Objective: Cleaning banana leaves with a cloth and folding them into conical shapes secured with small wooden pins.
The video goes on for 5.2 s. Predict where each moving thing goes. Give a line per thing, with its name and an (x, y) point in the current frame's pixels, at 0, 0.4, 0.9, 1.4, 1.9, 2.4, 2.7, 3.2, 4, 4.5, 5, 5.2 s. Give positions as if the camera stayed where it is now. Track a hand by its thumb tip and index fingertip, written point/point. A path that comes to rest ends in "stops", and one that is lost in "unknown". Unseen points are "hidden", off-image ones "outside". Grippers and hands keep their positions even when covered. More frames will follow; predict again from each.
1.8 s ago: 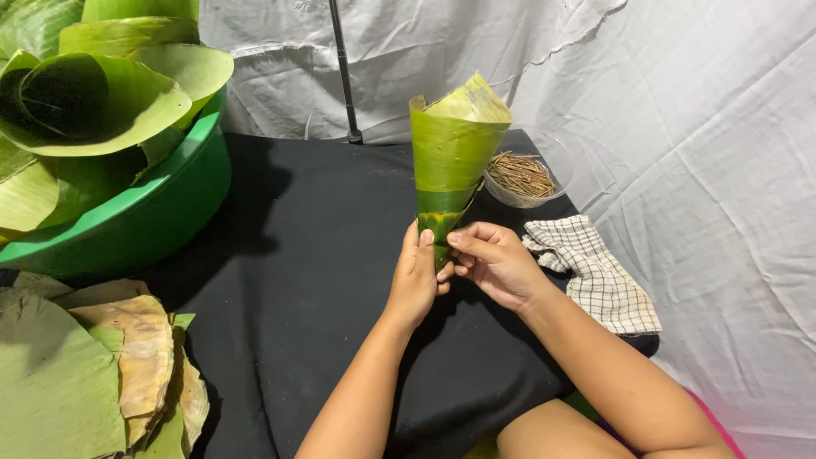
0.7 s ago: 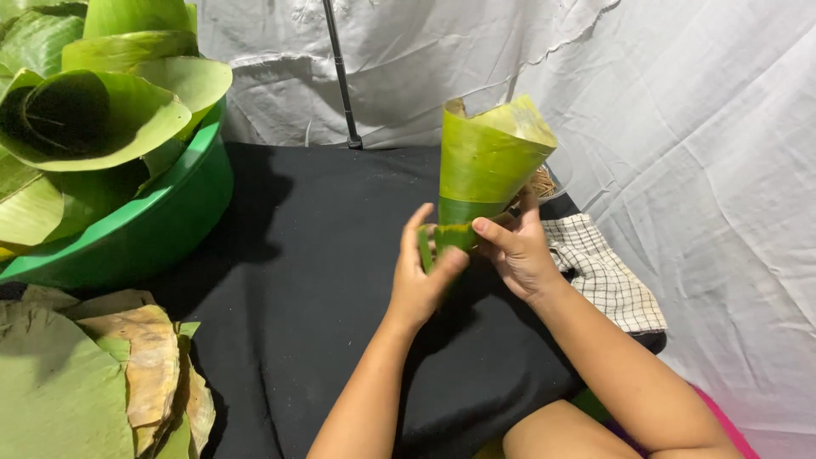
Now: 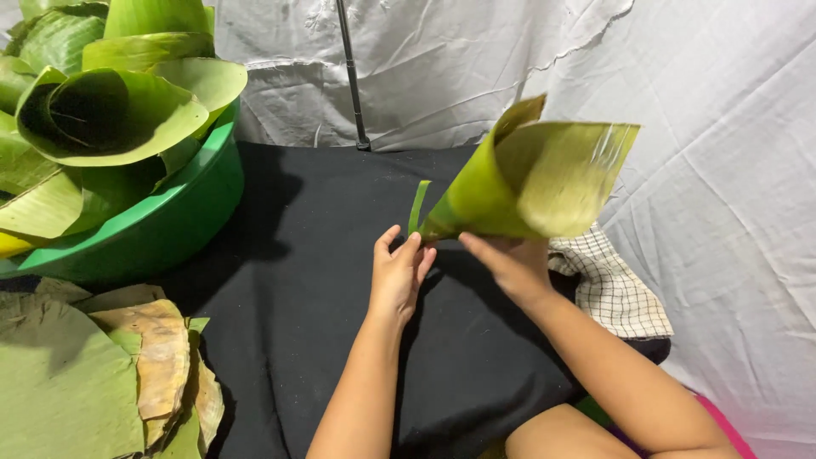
green banana leaf cone: (523, 185) (482, 252) (409, 287) (430, 263) (417, 260) (412, 268) (388, 282) (302, 191) outside (25, 171) stops
yellow banana leaf cone: (15, 244) (15, 244) (15, 244) (15, 244) (15, 244) (15, 244) (15, 244) (15, 244) (15, 244) (68, 204) (111, 171) (114, 142)
left hand: (416, 235)/(394, 230) (399, 223)/(410, 222) (383, 218)/(390, 219) (401, 227)/(403, 206) (373, 232)/(402, 201) (366, 244)/(375, 218) (318, 258)/(320, 231) (357, 332)/(182, 184) outside (1, 185)/(6, 193) outside (0, 209)/(1, 202)
right hand: (454, 231)/(472, 215) (451, 261)/(463, 223) (456, 276)/(441, 264) (444, 292)/(452, 232) (486, 260)/(478, 205) (469, 285)/(436, 255) (443, 263)/(424, 244) (374, 169)/(345, 129) outside (19, 210)/(1, 167) (174, 141)/(160, 132) (190, 107)/(186, 97)

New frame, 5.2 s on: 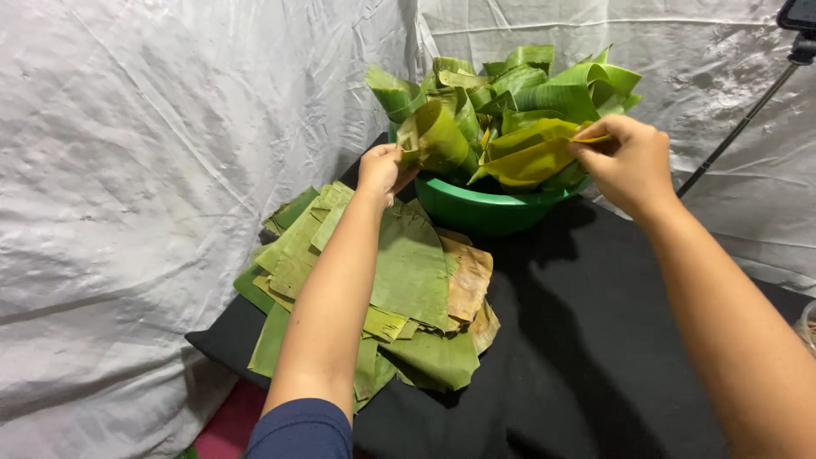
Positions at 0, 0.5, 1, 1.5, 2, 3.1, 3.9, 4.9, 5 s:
green banana leaf cone: (436, 138) (452, 154) stops
yellow banana leaf cone: (532, 154) (513, 177) stops
green banana leaf with an orange end: hidden hidden hidden hidden (420, 292) (494, 320) (676, 404) (706, 413) (706, 413)
white checkered cloth: outside outside outside outside outside outside outside (633, 415) (614, 393)
bunch of flat banana leaf sheets: (416, 268) (416, 268) (416, 268) (402, 235) (386, 231) (387, 256) (476, 292) stops
left hand: (405, 153)/(405, 149) (415, 202)/(397, 168) (424, 367)/(413, 287) (344, 266)/(350, 236) (343, 253)/(342, 246) (404, 306)/(405, 304) (541, 397)/(543, 340) (532, 411)/(533, 334) (527, 407)/(526, 355)
right hand: (578, 150)/(581, 144) (551, 186)/(549, 171) (447, 334)/(449, 303) (465, 278)/(467, 233) (445, 279)/(453, 232) (561, 292)/(553, 291) outside (602, 368)/(584, 337) (551, 372)/(555, 325)

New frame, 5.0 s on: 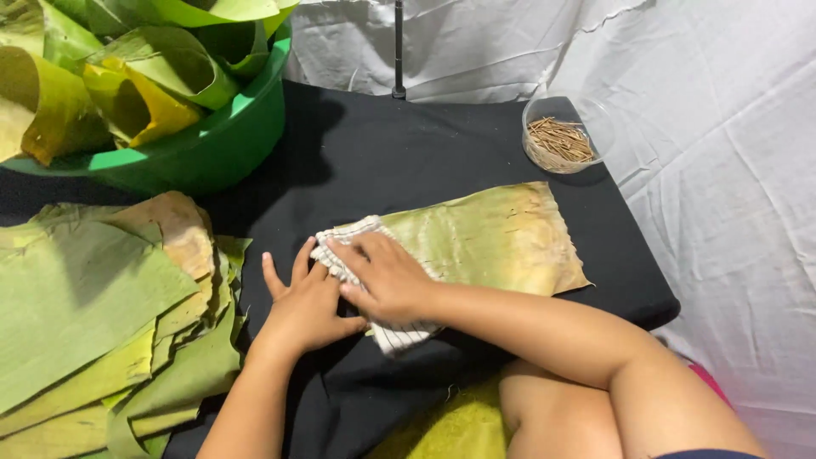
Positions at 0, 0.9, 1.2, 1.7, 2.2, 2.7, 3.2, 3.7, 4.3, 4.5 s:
green banana leaf with an orange end: (459, 249) (459, 249) (459, 249) (459, 249) (463, 227) (439, 242) (430, 239) (434, 236) stops
white checkered cloth: (380, 283) (410, 295) (501, 250) (622, 232) (627, 228) (627, 228) (627, 228) (627, 228) (606, 229) (613, 230)
left hand: (360, 326)/(343, 278) (365, 328)/(335, 270) (369, 330)/(335, 264) (376, 355)/(367, 264) (343, 267)/(349, 257) (330, 253)/(308, 231) (348, 257)/(333, 241) (345, 258)/(330, 239) (351, 266)/(338, 240) (357, 289)/(327, 252)
right hand: (347, 289)/(332, 242) (368, 304)/(359, 259) (468, 261)/(459, 218) (600, 230)/(575, 193) (585, 266)/(540, 227) (527, 206)/(534, 185) (497, 267)/(530, 187) (504, 275)/(538, 174) (587, 232)/(602, 207) (620, 206)/(614, 203)

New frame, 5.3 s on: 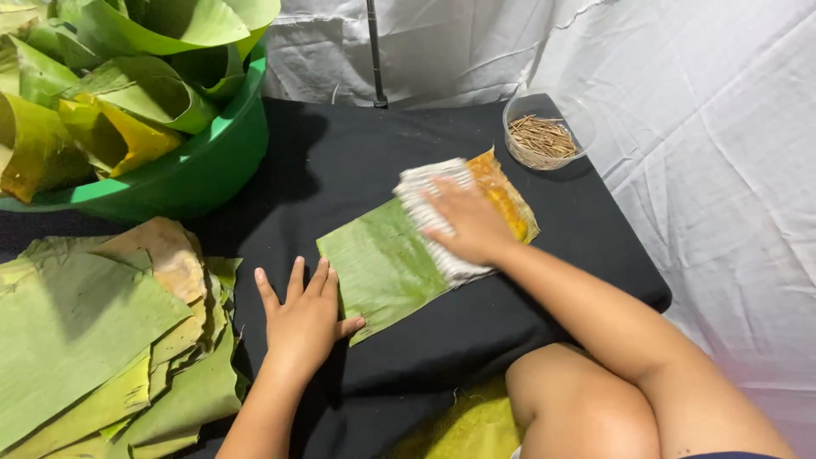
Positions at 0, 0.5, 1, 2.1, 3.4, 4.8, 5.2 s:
green banana leaf with an orange end: (418, 249) (418, 249) (418, 249) (418, 249) (375, 264) (411, 266) (407, 260)
white checkered cloth: (446, 217) (381, 284) (470, 217) (577, 223) (600, 249) stops
left hand: (361, 324)/(329, 275) (364, 325)/(331, 292) (354, 328)/(326, 276) (344, 284)/(323, 276) (314, 263)/(307, 251) (370, 307)/(374, 240) (365, 321)/(381, 277)
right hand: (427, 232)/(421, 193) (354, 278)/(347, 257) (452, 212)/(446, 183) (572, 198)/(555, 177) (501, 260)/(494, 271) (396, 300)/(388, 299) (439, 231)/(421, 213)

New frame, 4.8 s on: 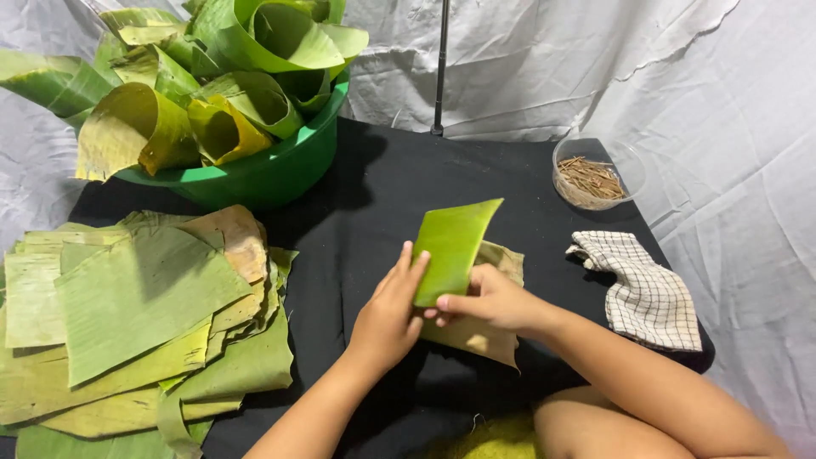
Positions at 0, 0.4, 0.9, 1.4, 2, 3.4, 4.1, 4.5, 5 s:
green banana leaf with an orange end: (462, 274) (457, 268) (449, 276) (453, 286) (457, 304) (469, 284) (497, 166) (532, 167) (523, 170)
left hand: (412, 310)/(426, 248) (404, 324)/(422, 285) (377, 285)/(359, 231) (424, 335)/(413, 258) (426, 306)/(452, 296) (448, 311)/(456, 299) (475, 182)/(492, 184) (516, 187)/(529, 193) (507, 184)/(524, 190)
right hand: (438, 306)/(430, 305) (486, 247)/(471, 229) (486, 276)/(486, 274) (477, 324)/(465, 333) (486, 371)/(457, 295) (464, 302)/(467, 293) (609, 171)/(606, 162) (564, 197)/(563, 194) (589, 174)/(584, 168)

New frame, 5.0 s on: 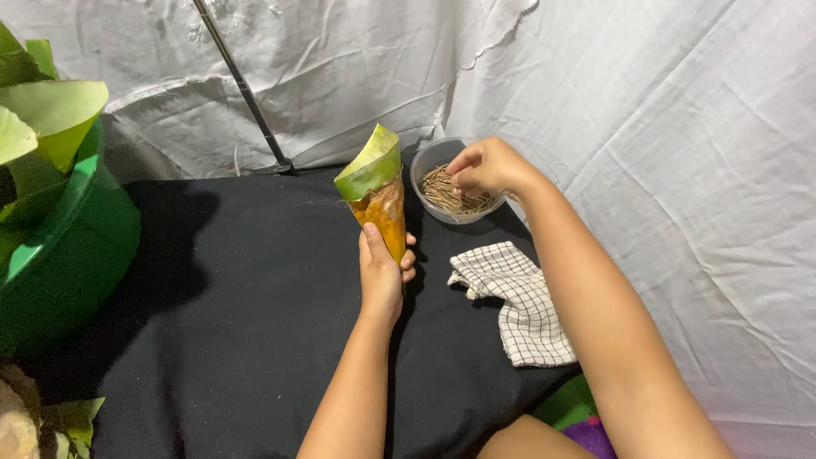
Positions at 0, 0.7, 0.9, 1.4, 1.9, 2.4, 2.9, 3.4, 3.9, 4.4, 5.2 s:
green banana leaf with an orange end: (377, 198) (374, 197) (374, 195) (376, 194) (380, 196) (387, 189) (393, 186) (390, 189) (417, 193) (437, 175) (394, 254)
small wooden pin: hidden hidden hidden (456, 184) (402, 215) (408, 218) (395, 227) hidden hidden hidden hidden
left hand: (361, 220)/(388, 217) (353, 220)/(383, 214) (355, 220)/(384, 214) (356, 218)/(386, 212) (347, 222)/(396, 212) (359, 218)/(395, 214) (373, 218)/(398, 208) (409, 221)/(408, 219) (407, 227)/(410, 214) (367, 218)/(359, 200) (364, 217)/(371, 193)
right hand: (458, 181)/(454, 173) (454, 198)/(456, 199) (449, 201)/(455, 203) (459, 175)/(456, 175) (408, 210)/(410, 202) (412, 214)/(410, 211) (402, 225)/(399, 218) (427, 206)/(440, 172) (426, 216)/(484, 145) (442, 224)/(461, 216) (389, 289)/(374, 271)

